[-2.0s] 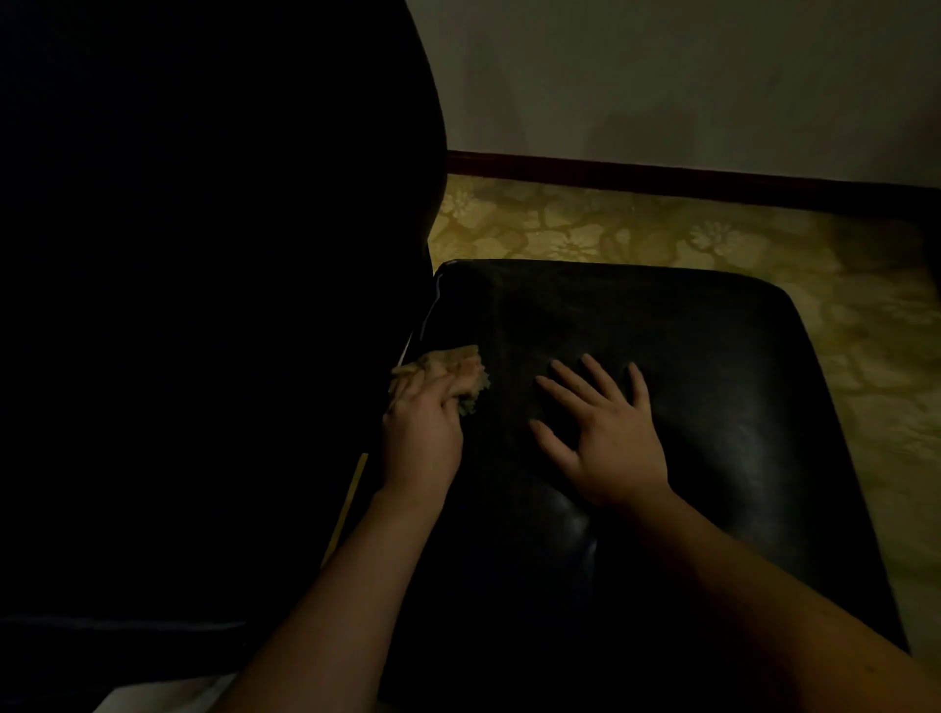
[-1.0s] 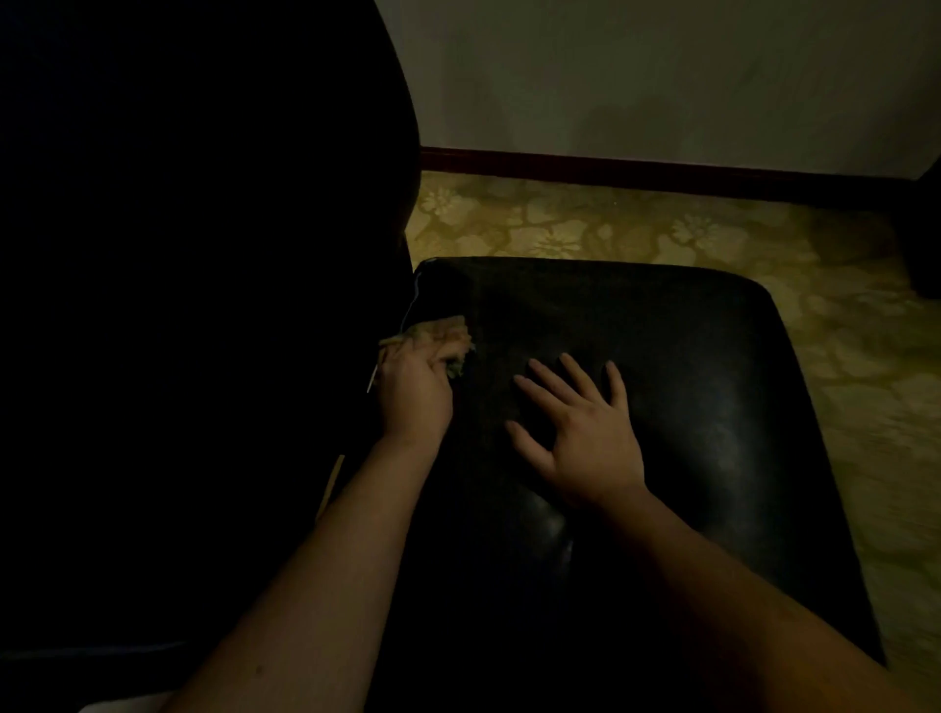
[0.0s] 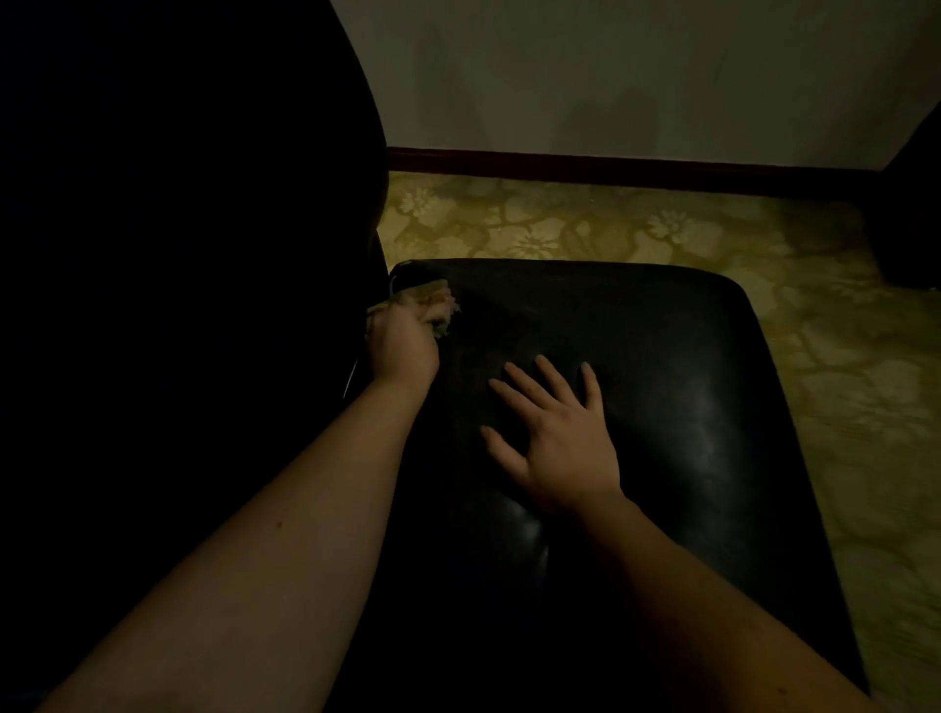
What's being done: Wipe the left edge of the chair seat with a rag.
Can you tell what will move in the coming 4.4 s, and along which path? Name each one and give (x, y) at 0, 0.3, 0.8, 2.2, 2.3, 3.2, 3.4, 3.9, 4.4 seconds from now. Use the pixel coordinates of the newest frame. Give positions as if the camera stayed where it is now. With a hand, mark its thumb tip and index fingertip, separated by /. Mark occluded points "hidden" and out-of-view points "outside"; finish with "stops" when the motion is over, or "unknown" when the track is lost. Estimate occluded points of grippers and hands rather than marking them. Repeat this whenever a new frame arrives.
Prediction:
yellow-green rag: (425, 303) (418, 335) (418, 299) (428, 293) (429, 281) (435, 263) (431, 282) (447, 260) (428, 338)
left hand: (412, 320)/(418, 317) (407, 358)/(407, 334) (408, 315)/(403, 306) (421, 305)/(420, 291) (421, 292)/(416, 284) (428, 272)/(427, 261) (425, 295)/(425, 281) (431, 257)/(433, 248) (413, 361)/(417, 334)

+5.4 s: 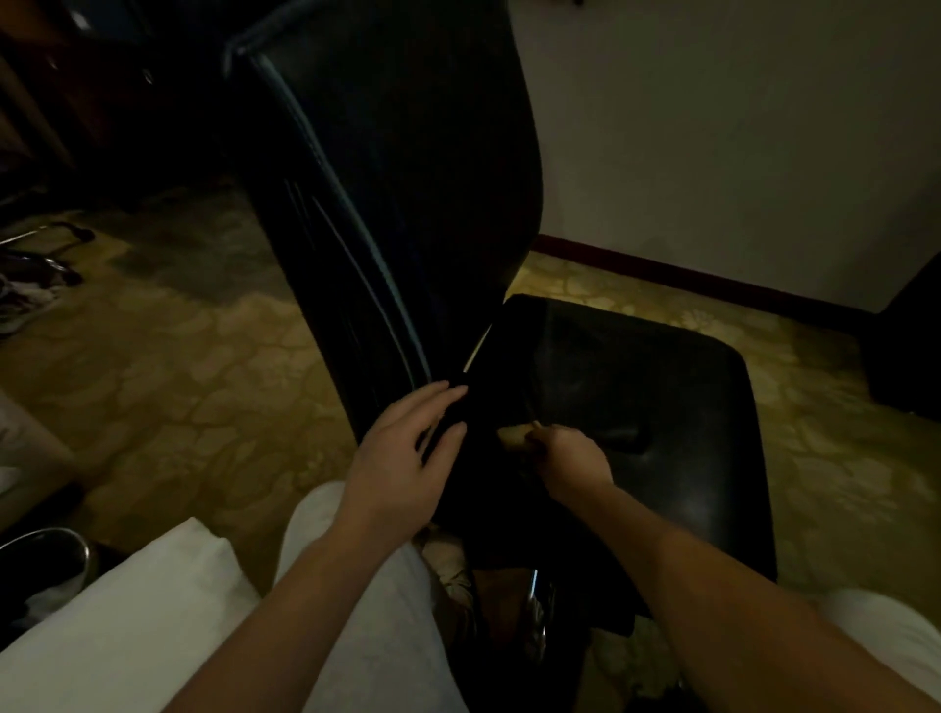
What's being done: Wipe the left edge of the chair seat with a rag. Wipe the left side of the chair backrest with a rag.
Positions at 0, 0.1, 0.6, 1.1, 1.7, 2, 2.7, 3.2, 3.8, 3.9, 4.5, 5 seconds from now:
yellow-green rag: (516, 437) (513, 411) (448, 308) (403, 211) (350, 158) (342, 157) (329, 181) (337, 199) (334, 191) (351, 218) (356, 217) (335, 169)
black leather swivel chair: (493, 316) (489, 321) (484, 324) (452, 332) (446, 324) (446, 321) (439, 310) (437, 309) (434, 301) (435, 303) (444, 304) (443, 298)
left hand: (460, 423)/(465, 385) (432, 381)/(440, 355) (306, 266)/(269, 220) (232, 175)/(211, 112) outside outside outside outside outside outside (241, 181)/(245, 136) (238, 180)/(227, 127)
right hand: (536, 452)/(530, 442) (531, 425)/(521, 410) (455, 314)/(441, 275) (410, 216)/(391, 156) (355, 181)/(323, 112) (348, 173)/(296, 67) (331, 189)/(289, 120) (338, 206)/(308, 146) (337, 200)/(308, 137) (356, 230)/(326, 168) (355, 235)/(329, 177) (340, 180)/(314, 105)

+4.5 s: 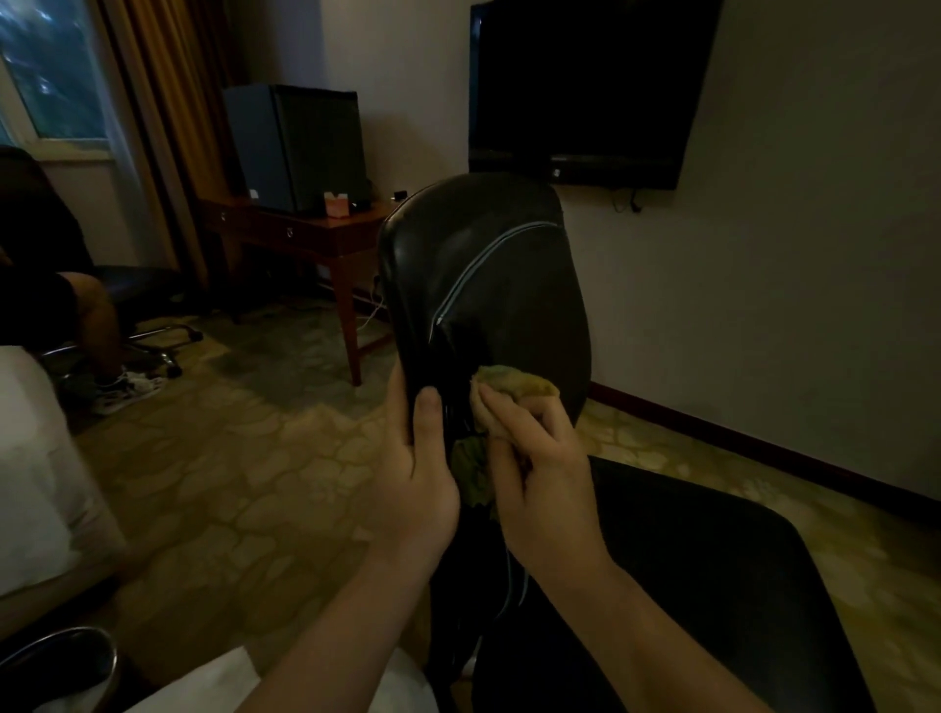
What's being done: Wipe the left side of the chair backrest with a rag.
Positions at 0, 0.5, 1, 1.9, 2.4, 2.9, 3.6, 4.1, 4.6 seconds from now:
yellow-green rag: (494, 415) (484, 379) (508, 455) (503, 431) (523, 496) (527, 517) (530, 534) (518, 487) (532, 513)
left hand: (423, 387)/(421, 346) (421, 386)/(414, 343) (430, 406)/(423, 360) (442, 487)/(431, 446) (443, 491)/(449, 467) (439, 496)/(454, 482) (439, 505)/(429, 459) (440, 493)/(440, 466) (444, 503)/(433, 464)
right hand: (492, 428)/(478, 383) (487, 387)/(478, 336) (512, 464)/(502, 429) (508, 441)/(499, 405) (526, 504)/(515, 468) (528, 527)/(517, 492) (531, 545)/(521, 511) (526, 495)/(516, 462) (532, 519)/(525, 484)

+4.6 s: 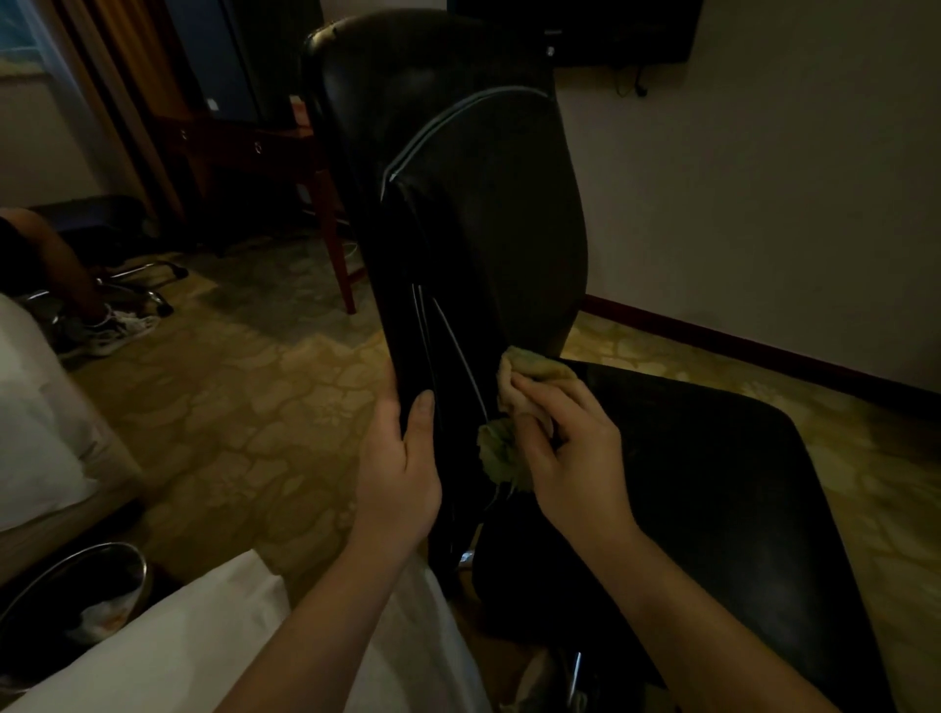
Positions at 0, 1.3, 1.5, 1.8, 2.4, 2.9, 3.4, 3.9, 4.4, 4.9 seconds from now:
yellow-green rag: (518, 403) (524, 406) (502, 351) (507, 349) (498, 360) (514, 423) (525, 446) (513, 422) (517, 401) (525, 468)
left hand: (422, 395)/(412, 361) (423, 395)/(413, 363) (422, 394)/(414, 359) (422, 396)/(413, 363) (423, 398)/(416, 363) (424, 394)/(430, 393) (423, 395)/(423, 373) (423, 393)/(421, 371) (423, 397)/(423, 388) (421, 399)/(427, 388)
right hand: (518, 409)/(510, 374) (521, 417)/(519, 366) (501, 356)/(497, 309) (504, 352)/(495, 304) (499, 376)/(495, 321) (513, 435)/(507, 386) (524, 461)/(514, 418) (515, 441)/(506, 396) (516, 412)/(511, 370) (528, 483)/(518, 439)

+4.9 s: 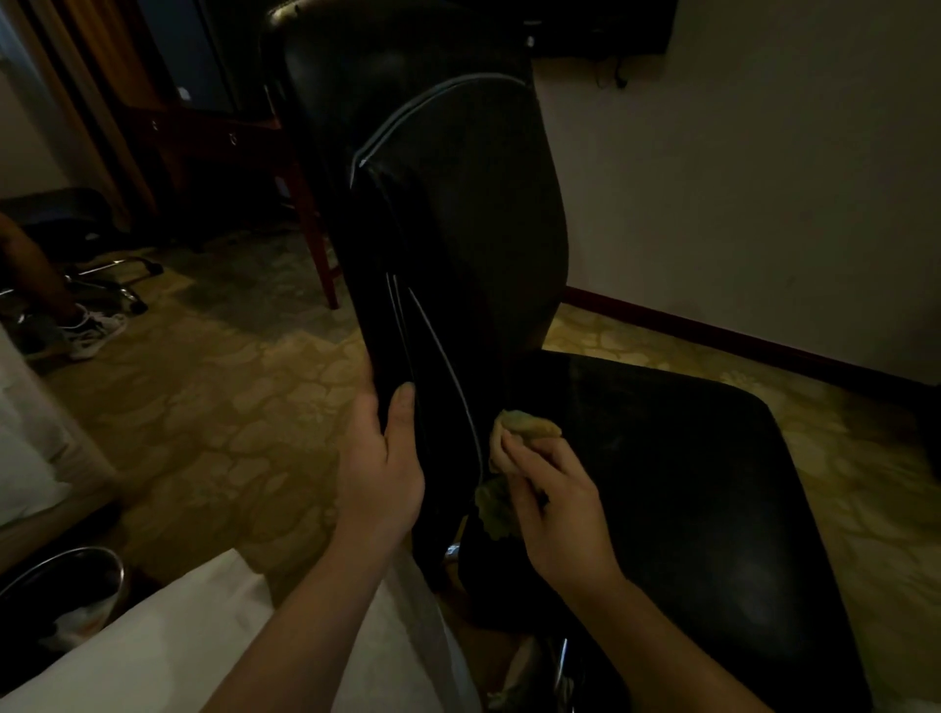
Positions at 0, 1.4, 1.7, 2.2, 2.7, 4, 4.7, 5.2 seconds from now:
yellow-green rag: (506, 457) (501, 467) (487, 420) (502, 480) (505, 474) (510, 441) (508, 461) (498, 497)
left hand: (399, 389)/(406, 379) (402, 388)/(400, 367) (400, 385)/(393, 360) (400, 392)/(396, 374) (404, 406)/(417, 402) (411, 422)/(411, 399) (413, 425)/(413, 407) (411, 424)/(409, 396)
right hand: (509, 472)/(498, 429) (501, 483)/(492, 437) (490, 434)/(484, 388) (502, 489)/(498, 450) (504, 487)/(496, 449) (512, 453)/(505, 414) (515, 462)/(504, 433) (499, 507)/(496, 503)

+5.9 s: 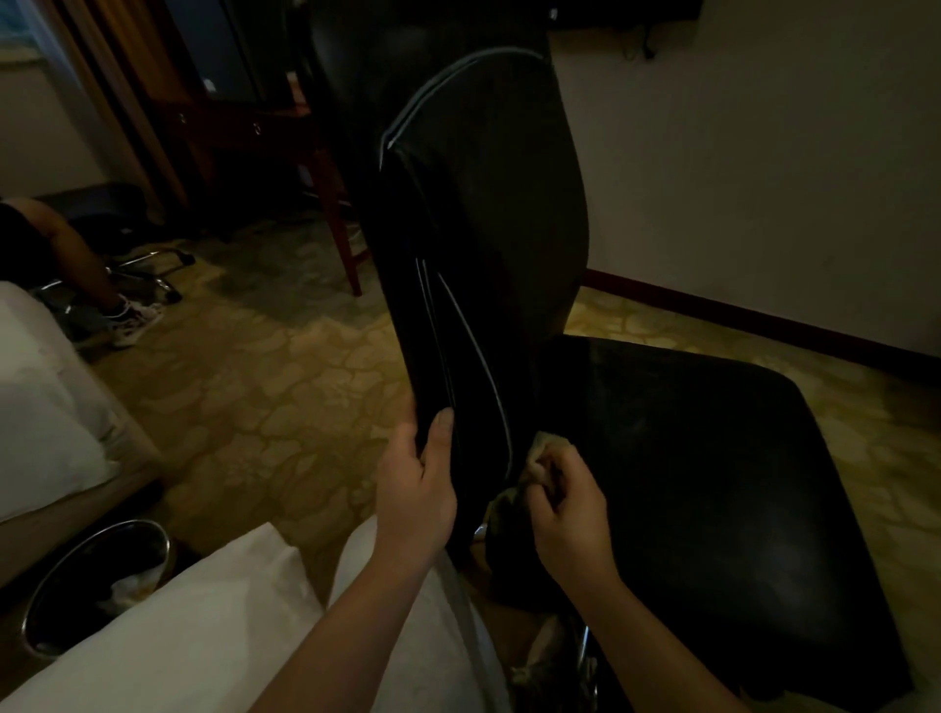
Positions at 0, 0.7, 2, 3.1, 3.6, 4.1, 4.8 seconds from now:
yellow-green rag: (529, 475) (489, 321) (472, 276) (481, 292) (494, 328) (500, 338) (504, 355)
black leather swivel chair: (516, 313) (510, 338) (506, 319) (514, 326) stops
left hand: (444, 411)/(447, 399) (393, 319)/(434, 312) (400, 272)/(434, 274) (404, 281)/(434, 274) (407, 288)/(432, 271) stops
right hand: (534, 486)/(532, 479) (505, 355)/(484, 304) (475, 327)/(460, 277) (487, 340)/(469, 303) (501, 369)/(493, 338) (505, 379)/(493, 353) (511, 398)/(499, 368)

